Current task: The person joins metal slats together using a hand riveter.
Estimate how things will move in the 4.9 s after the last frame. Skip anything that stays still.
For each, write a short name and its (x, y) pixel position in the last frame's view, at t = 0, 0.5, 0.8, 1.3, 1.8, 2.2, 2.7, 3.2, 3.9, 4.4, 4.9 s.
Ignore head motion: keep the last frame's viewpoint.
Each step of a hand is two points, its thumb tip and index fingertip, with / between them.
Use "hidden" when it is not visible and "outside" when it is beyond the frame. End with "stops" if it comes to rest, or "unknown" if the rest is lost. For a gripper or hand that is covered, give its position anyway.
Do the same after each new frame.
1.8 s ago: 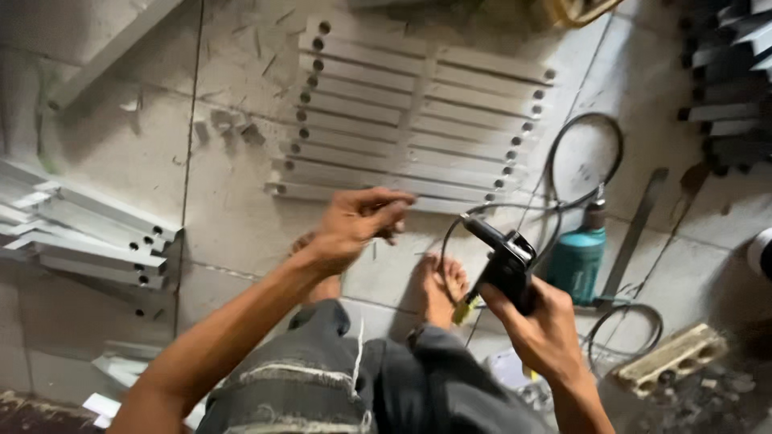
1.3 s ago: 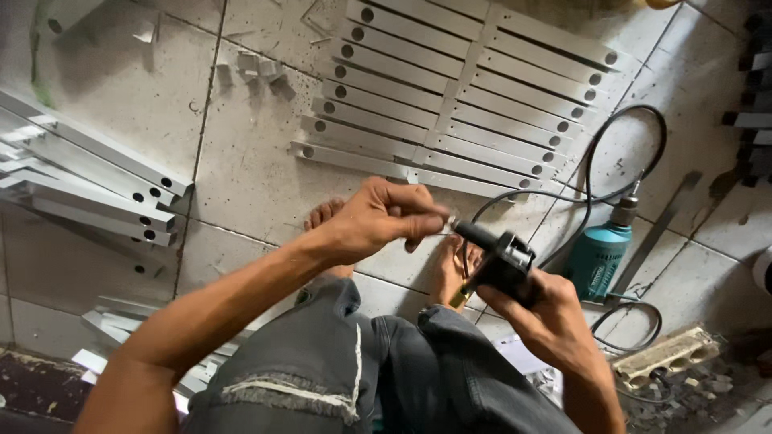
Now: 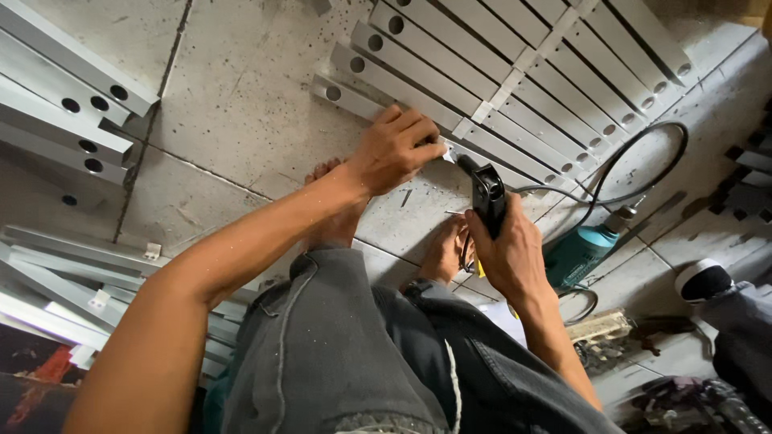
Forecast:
black hand riveter with yellow grips: (489, 205) (482, 196) (483, 183) (473, 189) (476, 201) (478, 206) (479, 200) (477, 196) (476, 197) (534, 208) (595, 13)
left hand: (428, 148)/(433, 151) (428, 142)/(431, 155) (443, 145)/(431, 155) (469, 203)/(471, 209) (482, 163)/(498, 205) (478, 162)/(485, 197) (468, 160)/(471, 184) (473, 149)/(496, 195) (470, 152)/(493, 151) (483, 181)/(493, 155) (604, 81)/(568, 77)
right hand: (464, 217)/(492, 210) (457, 211)/(486, 205) (461, 206)/(490, 190) (461, 208)/(500, 147) (455, 248)/(463, 246) (454, 277)/(470, 276) (472, 272)/(482, 285) (458, 241)/(476, 248) (450, 249)/(475, 240) (488, 239)/(495, 256) (622, 113)/(609, 129)

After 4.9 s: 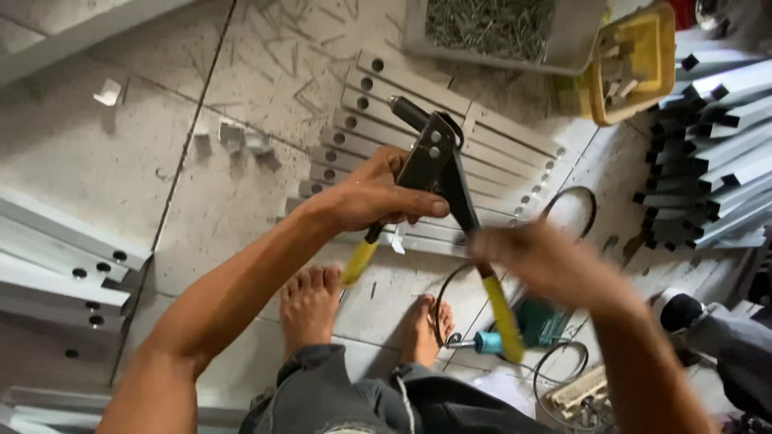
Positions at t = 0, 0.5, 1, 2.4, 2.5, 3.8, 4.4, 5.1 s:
black hand riveter with yellow grips: (432, 169) (391, 279) (405, 275) (458, 282) (451, 278) (436, 268) (435, 270) (444, 276)
left hand: (449, 207)/(432, 204) (382, 299)/(373, 294) (400, 294)/(393, 274) (402, 235)/(402, 219) (400, 234)/(401, 228) (404, 231)/(397, 238) (429, 244)/(445, 264) (432, 240)/(452, 270)
right hand: (482, 216)/(484, 224) (464, 9)/(467, 1) (499, 240)/(504, 229) (439, 304)/(460, 292) (432, 298)/(452, 285) (425, 291)/(443, 279) (424, 305)/(456, 242) (422, 330)/(436, 328)

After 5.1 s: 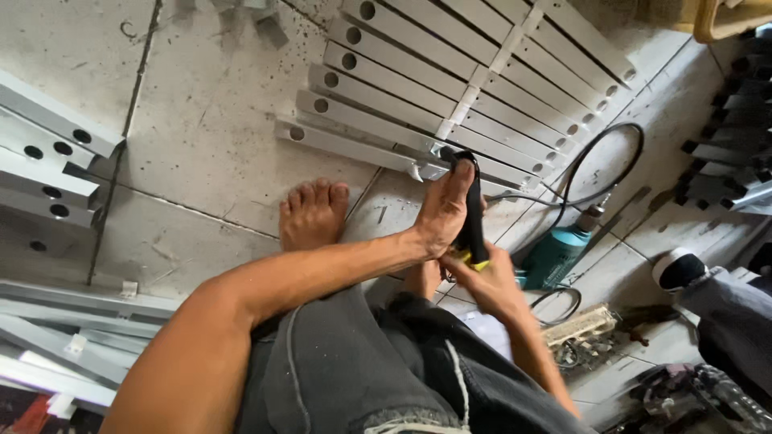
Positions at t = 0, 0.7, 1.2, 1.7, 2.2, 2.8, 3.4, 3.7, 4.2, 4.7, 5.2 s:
black hand riveter with yellow grips: (472, 205) (470, 198) (469, 205) (546, 211) (488, 44) (420, 202) (431, 219) (465, 234) (541, 239) (494, 197) (488, 191)
left hand: (467, 161)/(483, 199) (469, 155)/(486, 194) (467, 160)/(481, 186) (474, 172)/(505, 168) (504, 107)/(503, 85) (419, 228)/(427, 212) (423, 238)/(412, 215) (488, 277)/(472, 242) (445, 140)/(451, 121) (441, 152)/(435, 146) (436, 140)/(437, 136)
right hand: (437, 261)/(452, 261) (455, 245)/(465, 255) (441, 253)/(456, 250) (483, 244)/(486, 264) (619, 28)/(588, 61) outside (516, 211)/(522, 204) (491, 299)/(539, 178) (502, 256)/(517, 230) (473, 221)/(492, 209) (470, 217)/(489, 205)

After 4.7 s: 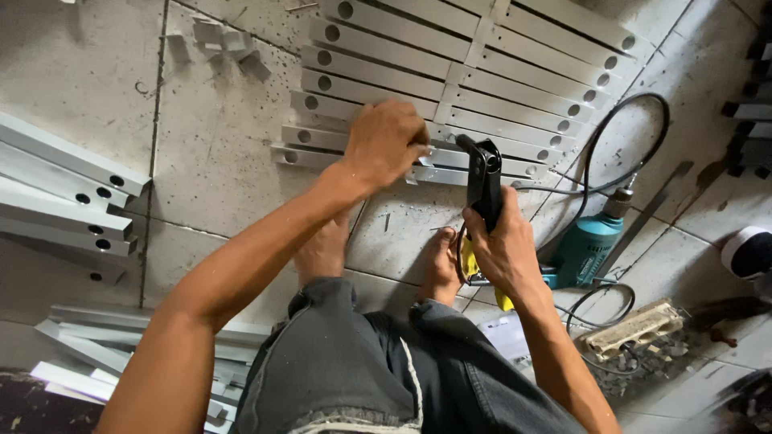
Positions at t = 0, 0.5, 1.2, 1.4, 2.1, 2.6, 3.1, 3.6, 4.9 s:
black hand riveter with yellow grips: (485, 187) (476, 181) (469, 163) (469, 171) (477, 182) (482, 179) (481, 181) (485, 182) (401, 196)
left hand: (428, 149)/(421, 145) (423, 139)/(421, 135) (433, 165)/(436, 150) (460, 153)/(477, 164) (457, 147)/(472, 176) (461, 139)/(484, 169) (455, 133)/(494, 175) (460, 141)/(476, 145) (400, 224)/(378, 222)
right hand: (465, 213)/(486, 199) (461, 210)/(481, 196) (466, 198)/(488, 136) (465, 197)/(492, 132) (489, 251)/(491, 264) (482, 254)/(510, 260) (473, 232)/(490, 236) (473, 233)/(488, 235) outside

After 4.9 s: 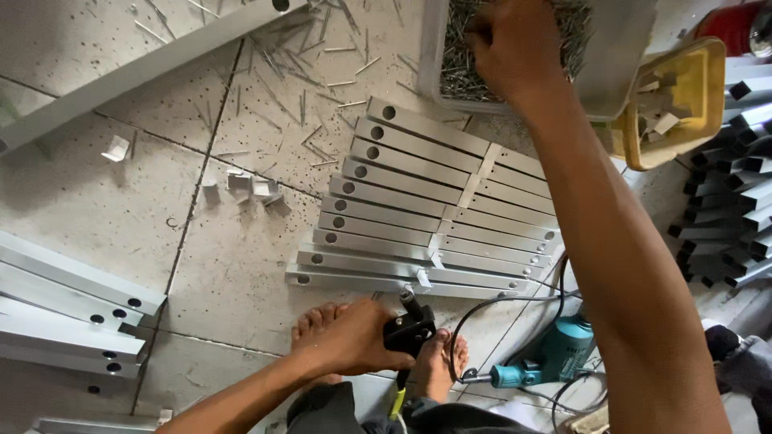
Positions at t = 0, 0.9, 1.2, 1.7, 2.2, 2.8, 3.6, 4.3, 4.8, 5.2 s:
black hand riveter with yellow grips: (408, 334) (413, 344) (429, 382) (538, 366) (493, 305) (486, 300) (476, 289) (486, 289) (484, 285) (485, 295)
left hand: (408, 364)/(387, 357) (410, 368)/(399, 336) (469, 417)/(408, 385) (440, 268)/(437, 250) (435, 256)/(431, 252) (435, 254)/(440, 257) (478, 314)/(476, 300) (469, 260)/(500, 292) (466, 260)/(496, 292) (463, 263)/(494, 291)
right hand: (468, 33)/(467, 33) (465, 360)/(468, 353) (464, 423)/(471, 354) (484, 380)/(490, 364) (476, 327)/(493, 320) (474, 323)/(490, 306) (479, 320)/(488, 261) (486, 330)/(503, 339) (483, 323)/(493, 334) (462, 358)/(483, 349)

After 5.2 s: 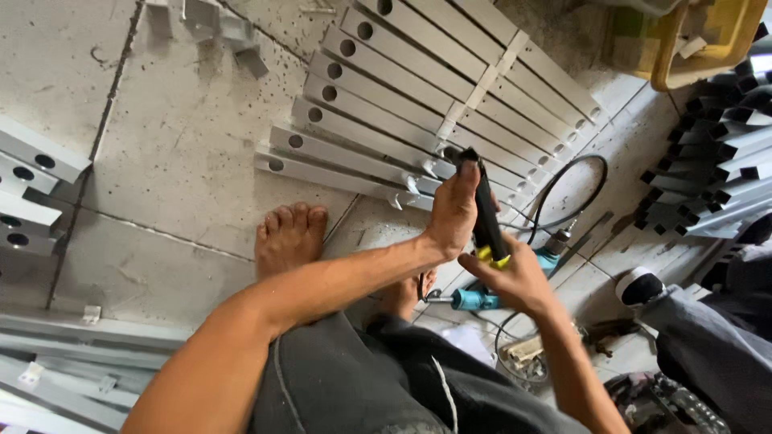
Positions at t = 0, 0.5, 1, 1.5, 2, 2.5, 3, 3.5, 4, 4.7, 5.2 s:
black hand riveter with yellow grips: (485, 203) (484, 205) (482, 204) (486, 186) (422, 220) (398, 227) (426, 248) (493, 288) (515, 221) (505, 205) (496, 198)
left hand: (471, 163)/(495, 199) (470, 165)/(481, 195) (476, 168)/(474, 164) (519, 211)/(483, 225) (423, 250)/(401, 235) (391, 255)/(386, 237) (412, 272)/(403, 247) (516, 326)/(483, 298) (455, 142)/(466, 128) (454, 154)/(450, 153) (455, 129)/(466, 135)
right hand: (449, 267)/(469, 261) (491, 280)/(513, 216) (464, 240)/(479, 255) (444, 279)/(433, 270) outside outside (532, 261)/(528, 255) (433, 341)/(433, 287) (484, 240)/(505, 227) (489, 226)/(505, 215) (481, 221)/(497, 212)

